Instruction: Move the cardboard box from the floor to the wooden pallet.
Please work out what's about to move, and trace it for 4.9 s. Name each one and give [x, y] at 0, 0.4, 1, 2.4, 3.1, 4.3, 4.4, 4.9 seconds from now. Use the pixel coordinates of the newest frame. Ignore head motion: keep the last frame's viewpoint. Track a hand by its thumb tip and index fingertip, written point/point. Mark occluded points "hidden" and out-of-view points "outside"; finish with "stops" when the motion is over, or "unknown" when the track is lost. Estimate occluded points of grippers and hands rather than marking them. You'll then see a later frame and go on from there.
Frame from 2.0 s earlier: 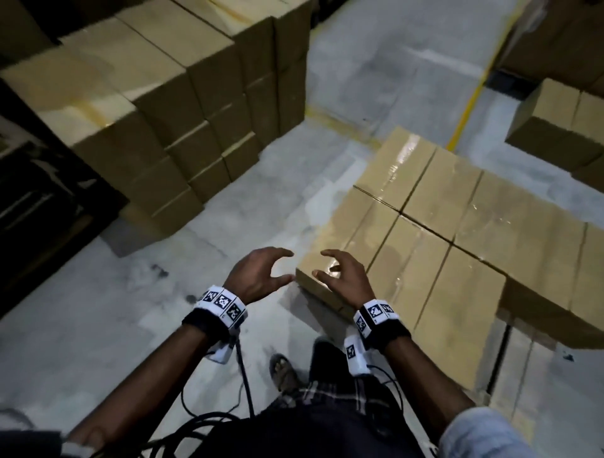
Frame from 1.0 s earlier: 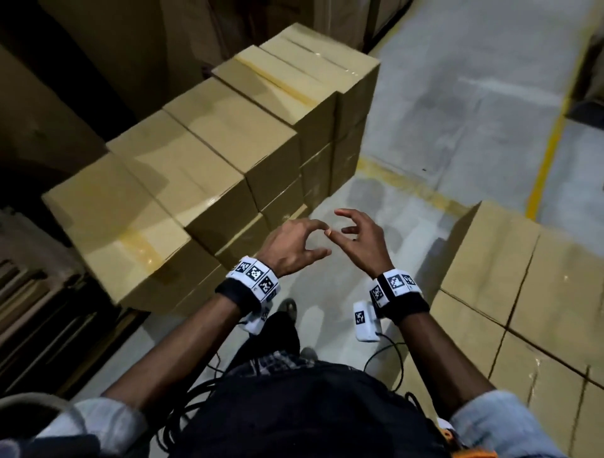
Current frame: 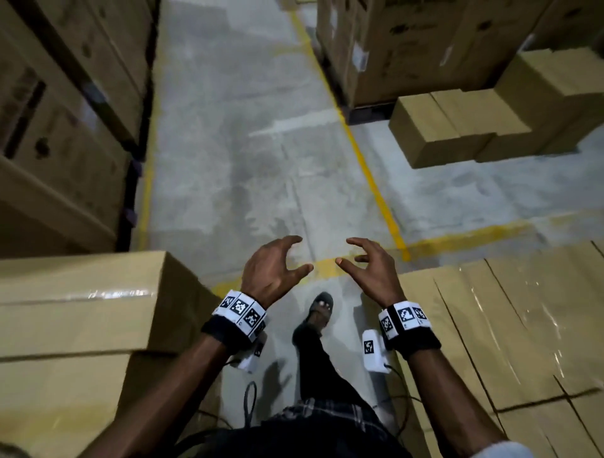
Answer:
left hand: [313, 267]/[300, 239] [364, 133]/[358, 117] [454, 54]/[458, 43] outside outside [583, 86]/[559, 84] [580, 87]/[556, 85] [576, 84]/[553, 79]
right hand: [338, 260]/[347, 241] [378, 138]/[386, 129] [466, 58]/[477, 54] outside outside [590, 78]/[590, 75] [588, 79]/[587, 74] [584, 79]/[583, 74]

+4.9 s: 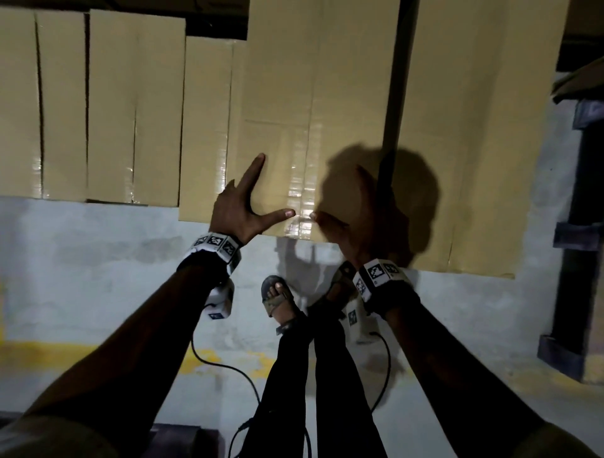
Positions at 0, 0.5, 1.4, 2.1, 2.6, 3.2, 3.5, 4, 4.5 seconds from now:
taped brown cardboard box: [314, 121] [267, 64] hidden hidden hidden hidden hidden hidden hidden
left hand: [293, 211]/[260, 154] [253, 218]/[190, 133] unknown
right hand: [317, 210]/[366, 167] [289, 206]/[354, 109] unknown

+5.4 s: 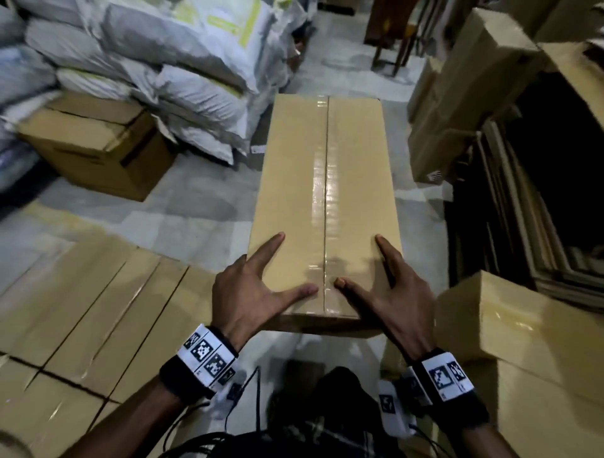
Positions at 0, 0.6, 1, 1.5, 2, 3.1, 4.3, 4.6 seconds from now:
taped brown cardboard box: [326, 208] [281, 69] [203, 50] [81, 26] outside outside [34, 244] [36, 245]
left hand: [317, 289]/[281, 230] [294, 100]/[257, 91] [227, 67]/[191, 67] [113, 32]/[76, 42] [12, 27]/outside outside [88, 198]/[78, 218] [97, 200]/[84, 228]
right hand: [341, 278]/[381, 234] [303, 96]/[311, 79] [232, 64]/[232, 51] [116, 25]/[107, 15] [7, 20]/outside outside [66, 199]/[36, 217] [65, 199]/[32, 215]

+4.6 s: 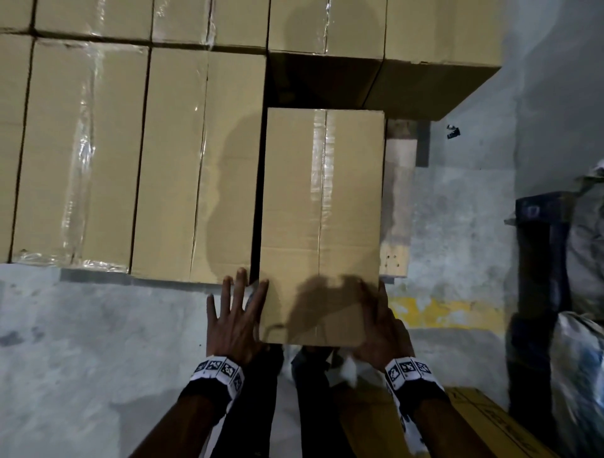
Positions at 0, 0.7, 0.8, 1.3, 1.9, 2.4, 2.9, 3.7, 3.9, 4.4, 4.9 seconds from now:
taped brown cardboard box: [323, 225] [318, 198] [317, 193] [319, 177] [320, 172] [319, 170] [310, 148] [310, 148] [310, 148] [310, 148] hidden
left hand: [273, 361]/[261, 285] [257, 327]/[244, 268] [257, 320]/[244, 267] [252, 303]/[249, 255] [245, 305]/[246, 254] [246, 299]/[249, 249] [215, 313]/[208, 253] unknown
right hand: [348, 343]/[367, 279] [346, 321]/[351, 254] [346, 315]/[354, 247] [340, 301]/[354, 232] [344, 297]/[354, 225] [345, 298]/[351, 226] [324, 304]/[344, 224] unknown

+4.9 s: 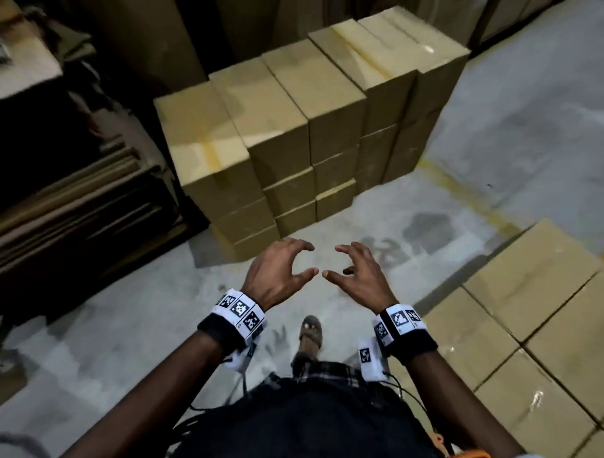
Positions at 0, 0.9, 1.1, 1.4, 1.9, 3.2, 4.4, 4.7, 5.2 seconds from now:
left hand: [318, 269]/[312, 247] [482, 78]/[483, 71] [544, 57]/[547, 53] outside outside outside outside outside outside
right hand: [324, 271]/[335, 247] [486, 93]/[504, 86] [546, 74]/[568, 70] outside outside outside unknown

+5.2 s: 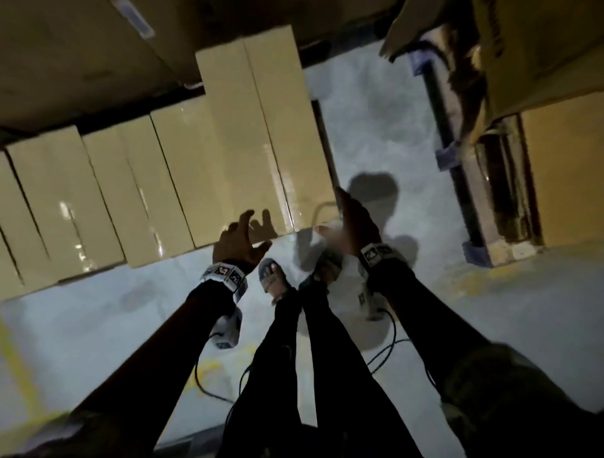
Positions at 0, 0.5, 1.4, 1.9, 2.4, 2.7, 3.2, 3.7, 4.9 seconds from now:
taped brown cardboard box: [268, 135] [270, 154] [253, 115] outside outside outside outside outside outside
left hand: [269, 243]/[252, 211] [275, 208]/[245, 184] [258, 205]/[201, 162] [98, 331]/outside unknown
right hand: [316, 228]/[337, 185] [302, 198]/[314, 164] [281, 199]/[312, 132] [175, 277]/[248, 8] unknown

